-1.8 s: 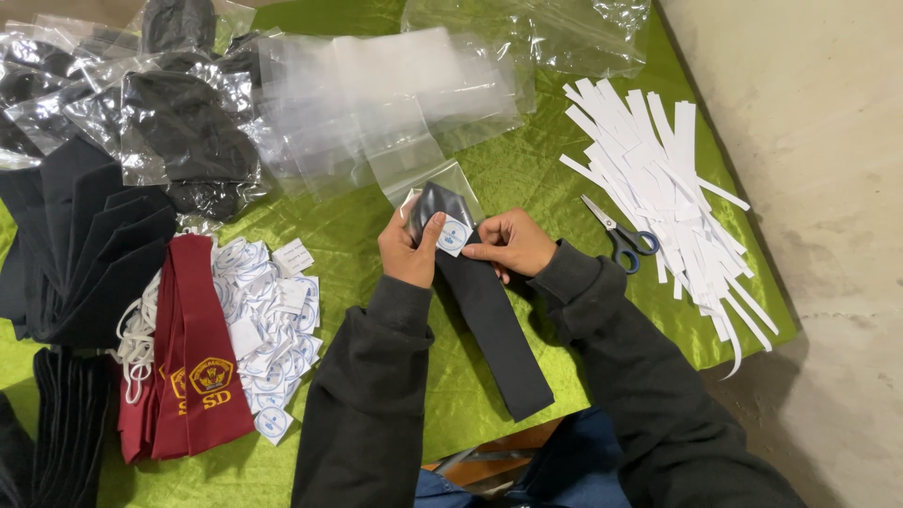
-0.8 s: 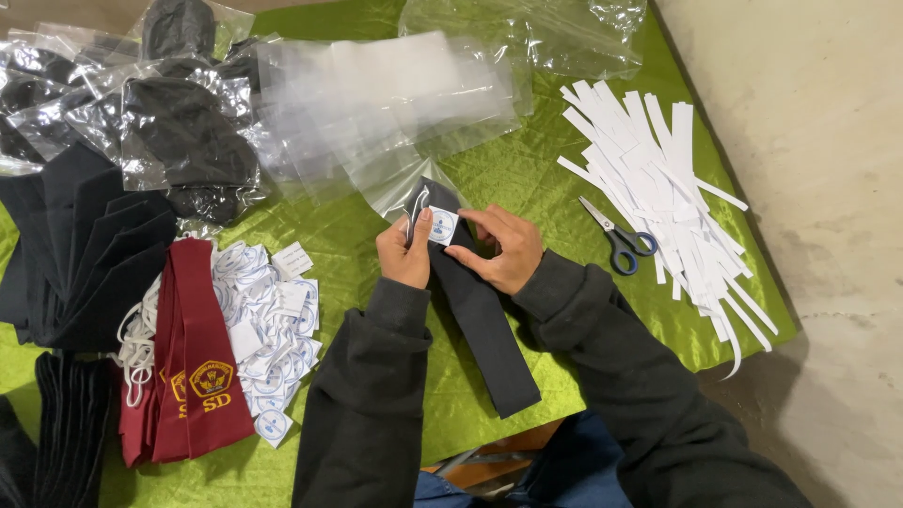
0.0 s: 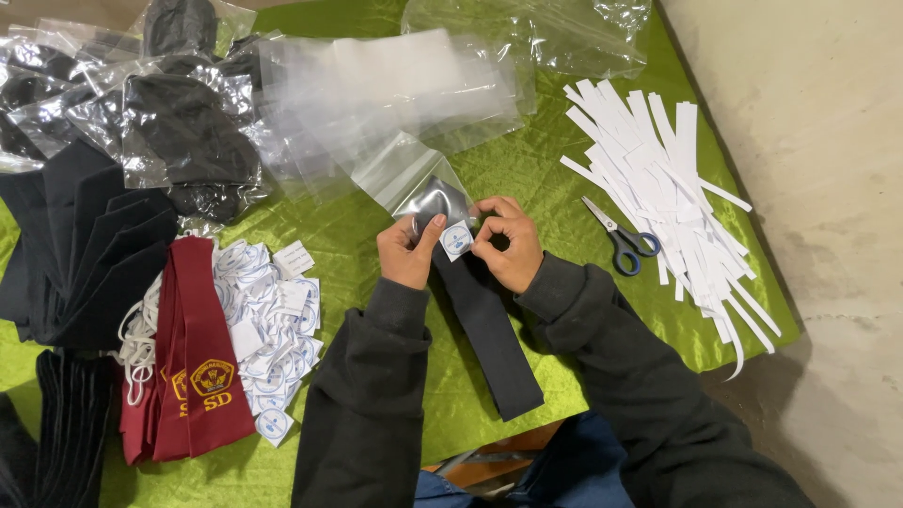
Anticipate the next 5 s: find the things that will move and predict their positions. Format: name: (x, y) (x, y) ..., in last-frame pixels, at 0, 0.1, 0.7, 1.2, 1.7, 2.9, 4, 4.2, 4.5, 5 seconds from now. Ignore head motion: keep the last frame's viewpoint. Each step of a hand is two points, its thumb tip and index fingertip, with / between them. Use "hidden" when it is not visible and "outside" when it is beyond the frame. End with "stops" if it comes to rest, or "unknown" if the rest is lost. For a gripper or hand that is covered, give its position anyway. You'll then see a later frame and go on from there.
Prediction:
black necktie: (478, 299) (479, 299) (479, 289) (489, 296) (469, 288) (457, 274) (456, 268) (451, 276) (450, 267) (439, 255)
clear plastic sleeve: (399, 172) (401, 173) (387, 172) (391, 176) (399, 177) (392, 177) (398, 176) (398, 196) (398, 194) (402, 204)
white label with blue logo: (456, 240) (458, 240) (449, 231) (447, 249) (436, 235) (424, 220) (423, 213) (417, 226) (415, 217) (404, 206)
left hand: (436, 215)/(431, 245) (445, 221)/(431, 245) (425, 213)/(416, 246) (438, 225)/(414, 195) (443, 222)/(419, 192) (440, 224)/(411, 199) (450, 237)/(423, 202) (430, 214)/(408, 186) (435, 230)/(408, 200) (439, 230)/(409, 192)
right hand: (475, 239)/(480, 250) (475, 240)/(482, 251) (462, 255)/(481, 259) (470, 262)/(486, 274) (462, 253)/(476, 269) (463, 273)/(488, 275) (460, 268)/(486, 280) (460, 293)/(487, 292) (465, 287)/(491, 285) (473, 305)/(492, 301)

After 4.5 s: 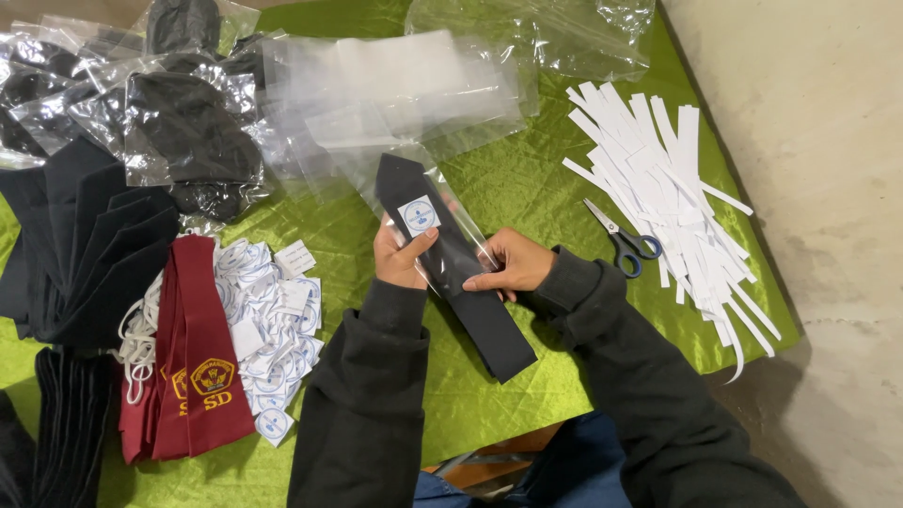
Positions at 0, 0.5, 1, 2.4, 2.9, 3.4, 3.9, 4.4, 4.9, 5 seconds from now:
black necktie: (451, 267) (441, 254) (438, 242) (433, 254) (434, 261) (430, 254) (430, 241) (428, 233) (426, 220) (425, 219)
clear plastic sleeve: (401, 193) (405, 203) (410, 200) (413, 220) (416, 228) (413, 225) (417, 219) stops
white label with blue logo: (418, 216) (407, 205) (409, 192) (402, 201) (403, 208) (399, 199) (400, 186) (395, 176) (390, 163) (389, 162)
left hand: (437, 229)/(411, 199) (442, 230)/(412, 192) (448, 242)/(410, 196) (419, 222)/(386, 182) (417, 216)/(374, 176) (415, 221)/(366, 176) (427, 225)/(376, 177) (428, 224)/(373, 177) (431, 230)/(378, 180) (431, 229)/(380, 180)
right hand: (467, 286)/(493, 285) (475, 305)/(494, 301) (475, 307)/(494, 302) (492, 347)/(515, 340) (494, 347)/(509, 350) (490, 344)/(505, 342) (497, 345)/(514, 339) (502, 348)/(521, 340) (502, 336)/(513, 333) (498, 331)/(511, 332)

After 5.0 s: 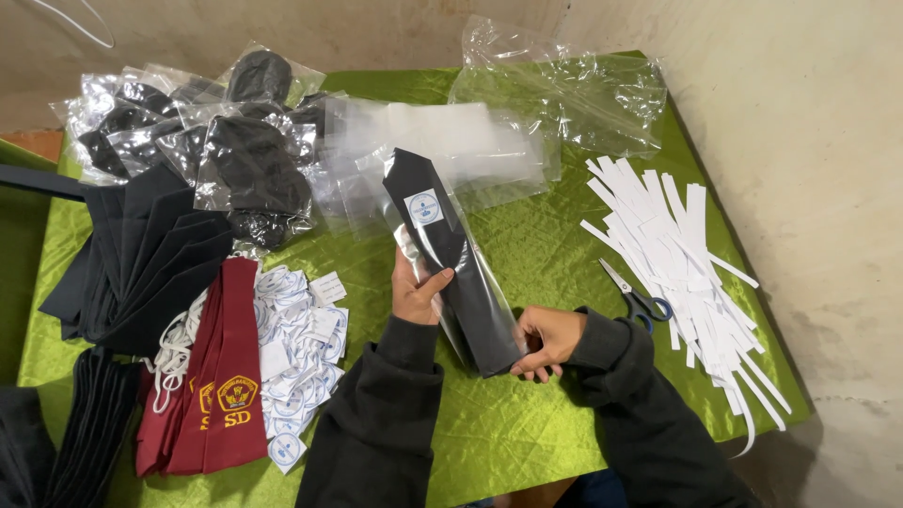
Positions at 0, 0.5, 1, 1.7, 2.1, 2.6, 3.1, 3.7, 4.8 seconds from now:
black necktie: (450, 261) (453, 262) (450, 282) (454, 255) (440, 251) (548, 287) (474, 269) (493, 269) (648, 246)
clear plastic sleeve: (446, 257) (449, 258) (442, 277) (446, 252) (433, 249) (544, 291) (474, 275) (496, 279) (651, 251)
white label with blue logo: (423, 207) (425, 210) (403, 247) (397, 255) (380, 267) (523, 348) (496, 332) (525, 322) (679, 291)
left hand: (455, 271)/(412, 223) (458, 272)/(416, 223) (431, 251)/(414, 242) (466, 262)/(467, 259) (463, 269)/(469, 281) (438, 258)/(464, 239) (489, 277)/(467, 240) (451, 254)/(399, 216) (451, 270)/(455, 257)
right hand: (511, 373)/(523, 376) (509, 340)/(513, 337) (512, 293)/(508, 293) (595, 224)/(548, 222) (560, 245)/(543, 224) (594, 224)/(583, 226) (497, 299)/(495, 249) (511, 292)/(505, 274) (626, 326)/(634, 303)

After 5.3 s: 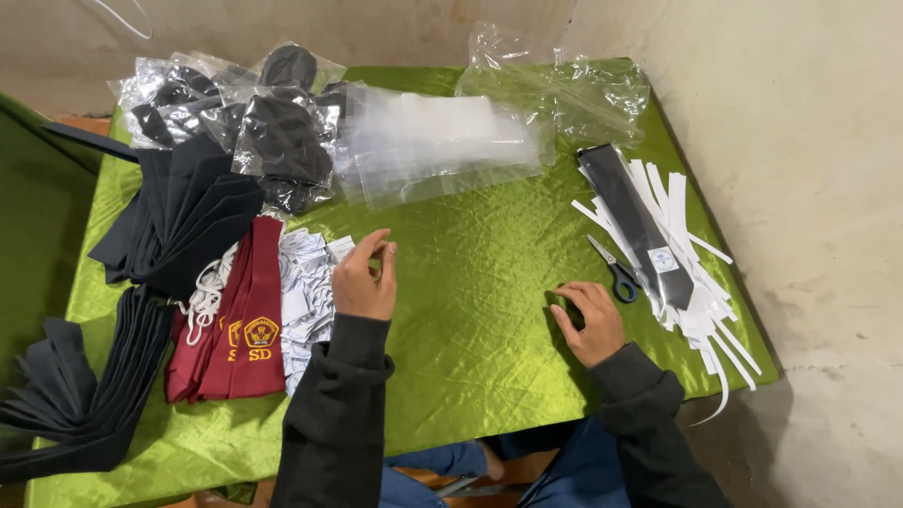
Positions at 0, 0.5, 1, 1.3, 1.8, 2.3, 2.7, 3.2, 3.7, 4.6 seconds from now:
clear plastic sleeve: hidden (449, 185) (468, 262) (467, 277) (480, 278) stops
bundle of black neckties: (110, 406) (110, 406) (110, 406) (110, 406) (110, 406) (110, 406) (90, 416) (103, 389) (83, 394) (73, 389)
left hand: (391, 246)/(387, 236) (464, 227)/(452, 201) (455, 261)/(450, 241) (455, 262)/(453, 242) (362, 278)/(332, 248) (122, 333)/(87, 319) (102, 407)/(49, 433) (177, 382)/(134, 385) (167, 302)/(123, 312) (133, 340)/(92, 318)
right hand: (554, 306)/(557, 293) (557, 299)/(557, 289) (538, 321)/(533, 306) (532, 341)/(518, 310) (515, 342)/(496, 310) (514, 339)/(511, 313) (512, 336)/(509, 313) (515, 334)/(512, 311) stops

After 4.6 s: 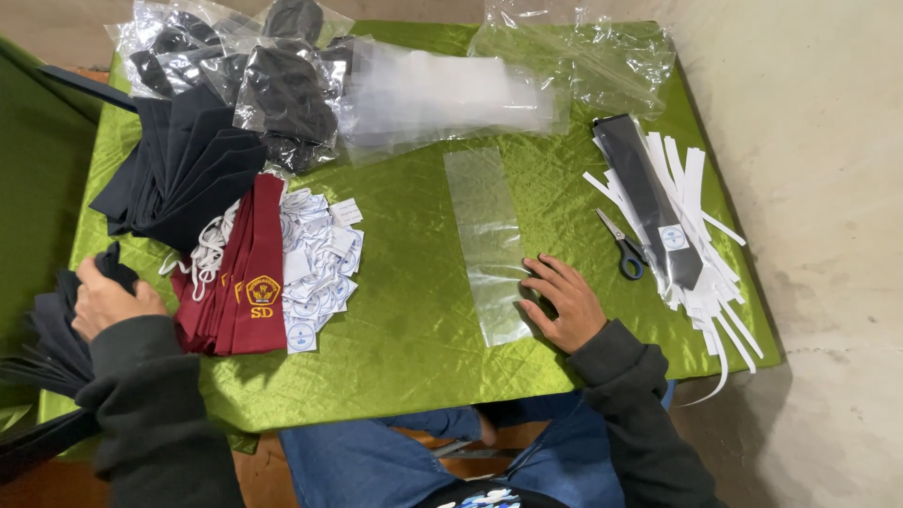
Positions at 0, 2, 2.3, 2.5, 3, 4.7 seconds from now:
bundle of black neckties: (78, 332) hidden (159, 297) (164, 287) (173, 266) (154, 272)
right hand: (523, 304)/(521, 282) (525, 298)/(526, 281) (526, 300)/(525, 279) (527, 300)/(526, 278) (530, 300)/(527, 278) (532, 290)/(534, 262)

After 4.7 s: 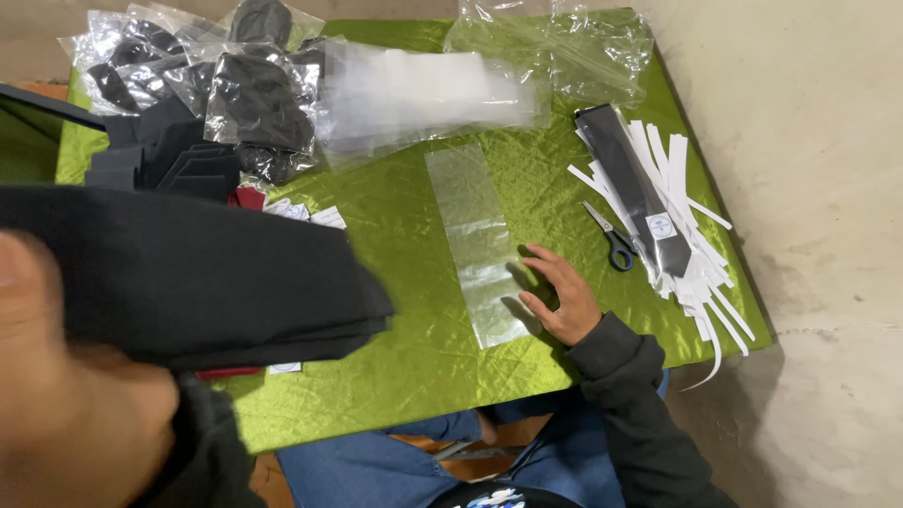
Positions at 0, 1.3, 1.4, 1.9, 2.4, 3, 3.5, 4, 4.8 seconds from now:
black necktie: hidden (516, 244) (507, 255) (471, 256) (451, 267) (491, 242) (511, 252) (511, 216) (558, 229)
right hand: (522, 292)/(521, 262) (575, 233)/(549, 259) (573, 234)/(551, 264) (552, 252)/(546, 269) (533, 259)/(531, 277) (545, 270)/(545, 240) (560, 243)/(556, 246) (626, 194)/(609, 197) (684, 167)/(697, 160)

